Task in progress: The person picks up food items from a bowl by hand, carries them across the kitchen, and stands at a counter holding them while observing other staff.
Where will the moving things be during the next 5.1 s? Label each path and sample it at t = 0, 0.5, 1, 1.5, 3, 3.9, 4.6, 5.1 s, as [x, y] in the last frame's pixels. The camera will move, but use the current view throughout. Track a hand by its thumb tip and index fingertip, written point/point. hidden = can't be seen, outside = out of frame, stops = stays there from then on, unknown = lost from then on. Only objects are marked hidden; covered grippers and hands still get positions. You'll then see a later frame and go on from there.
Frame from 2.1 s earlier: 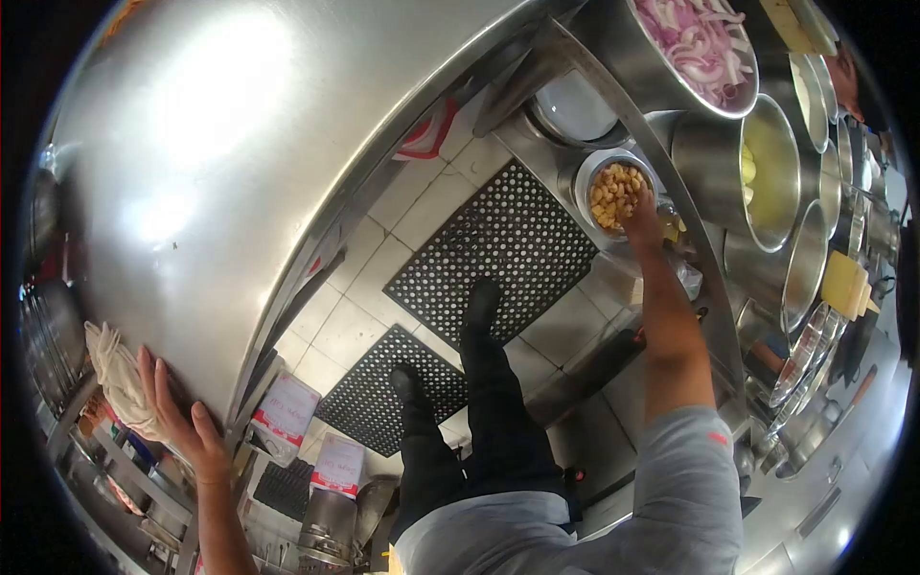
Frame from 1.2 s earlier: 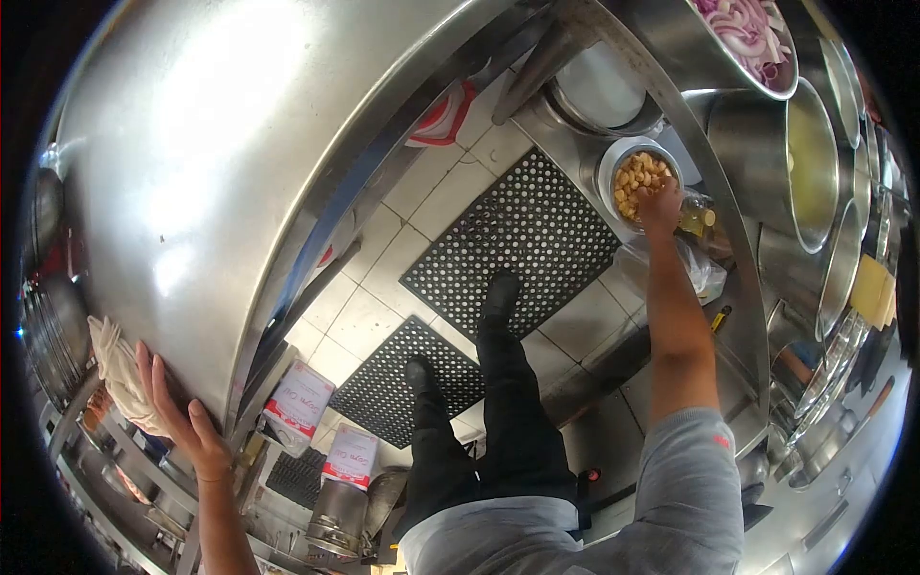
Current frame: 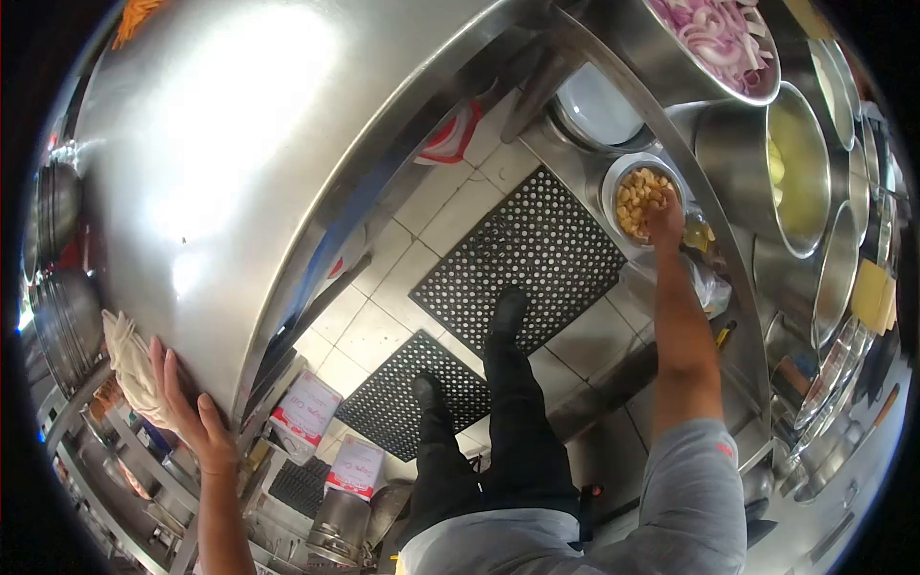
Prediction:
handful of golden fried food pieces: [657, 203] [669, 204] [655, 191] hidden [241, 543] outside outside [290, 565]
right hand: [652, 202]/[660, 195] [664, 189]/[669, 187] [645, 189]/[651, 182] [658, 265]/[660, 260] [230, 563]/[221, 555] outside [269, 541]/[272, 534] outside/[252, 574]

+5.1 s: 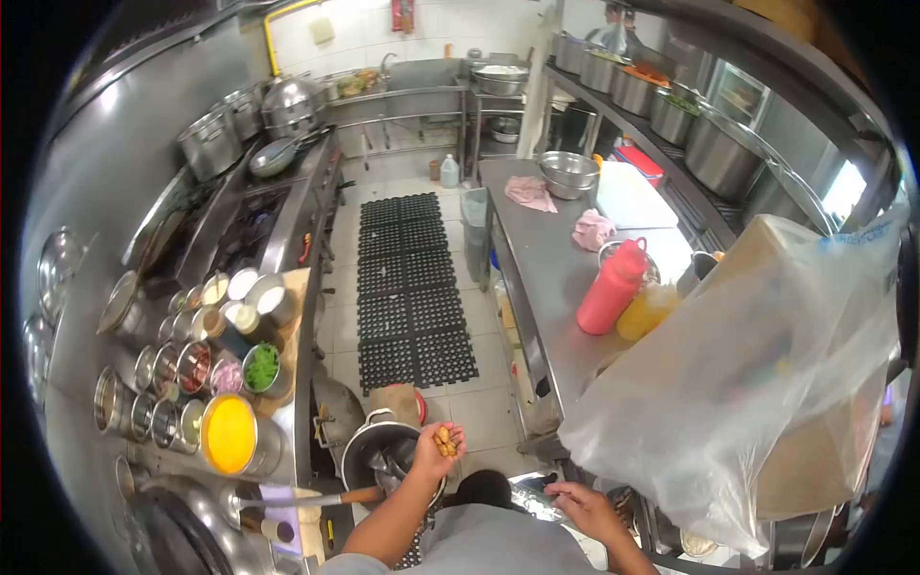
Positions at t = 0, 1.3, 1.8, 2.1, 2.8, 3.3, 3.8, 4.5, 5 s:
handful of golden fried food pieces: [446, 441] hidden [383, 259] [374, 242] [352, 193] [359, 163] [413, 163] [473, 167] [435, 203]
left hand: [438, 421]/[450, 423] [379, 330]/[383, 333] [377, 249]/[386, 251] [366, 231]/[376, 232] [348, 187]/[354, 186] [359, 156]/[364, 158] [420, 156]/[422, 160] [485, 168]/[479, 173] [449, 208]/[439, 212]
right hand: [561, 496]/[554, 487] [484, 241]/[488, 244] [444, 220]/[445, 223] [483, 154]/[488, 151] [527, 87]/[531, 91] [499, 87]/[507, 92] [476, 134]/[483, 131] [443, 184]/[450, 191] [426, 195]/[432, 202]

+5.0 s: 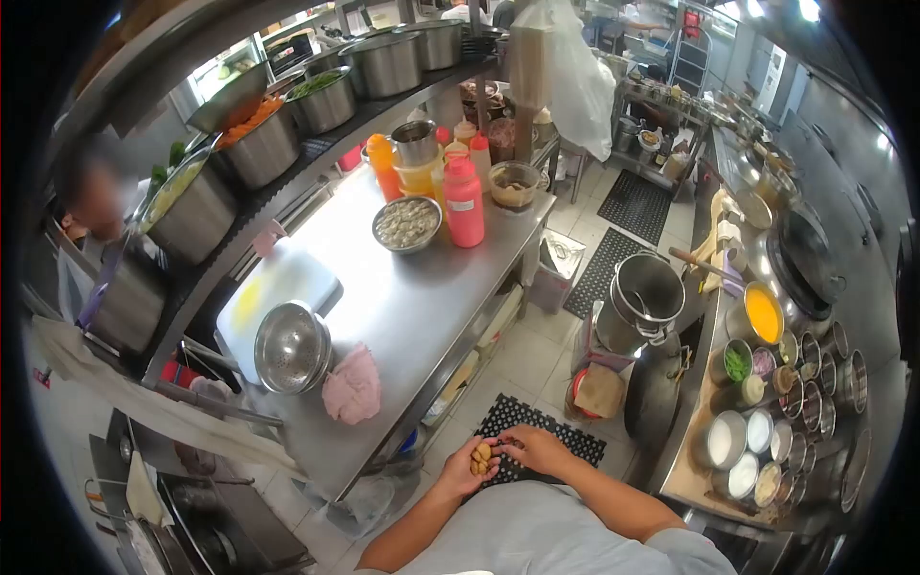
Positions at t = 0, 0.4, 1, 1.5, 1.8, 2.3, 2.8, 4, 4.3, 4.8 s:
handful of golden fried food pieces: [482, 459] [540, 428] [544, 399] [537, 417] [549, 419] [560, 413] [568, 411] [552, 391] [552, 330] [555, 310]
left hand: [474, 435]/[491, 438] [532, 403]/[546, 410] [546, 376]/[556, 386] [534, 392]/[548, 399] [546, 397]/[559, 403] [557, 390]/[571, 397] [567, 385]/[581, 393] [549, 370]/[564, 377] [552, 314]/[565, 323] [566, 304]/[572, 316]
right hand: [507, 446]/[504, 435] [558, 405]/[554, 397] [586, 392]/[583, 388] [575, 403]/[571, 396] [578, 409]/[573, 402] [582, 400]/[580, 389] [588, 400]/[584, 388] [574, 376]/[572, 366] [565, 323]/[564, 315] [561, 315]/[562, 306]

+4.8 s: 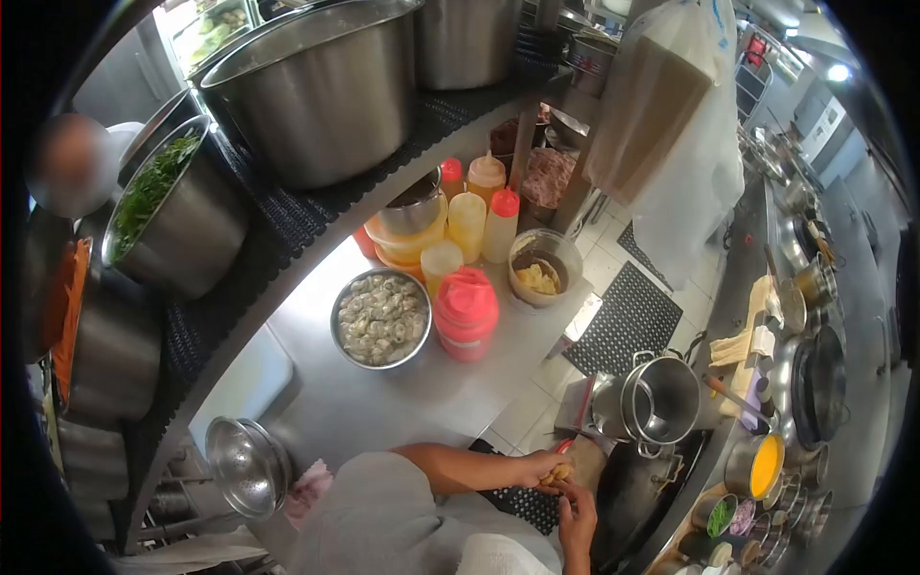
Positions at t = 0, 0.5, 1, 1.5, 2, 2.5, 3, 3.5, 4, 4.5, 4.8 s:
handful of golden fried food pieces: [556, 473] [552, 531] outside outside outside outside hidden hidden hidden hidden hidden
left hand: [571, 456]/[573, 470] [569, 510]/[570, 524] [545, 565]/outside outside outside outside [483, 481]/[477, 479] [456, 437]/[450, 445] [456, 445]/[449, 433] [458, 440]/[454, 450] [457, 442]/[454, 451]
right hand: [561, 498]/[565, 486] [569, 539]/[576, 531] outside outside outside outside outside outside outside outside outside

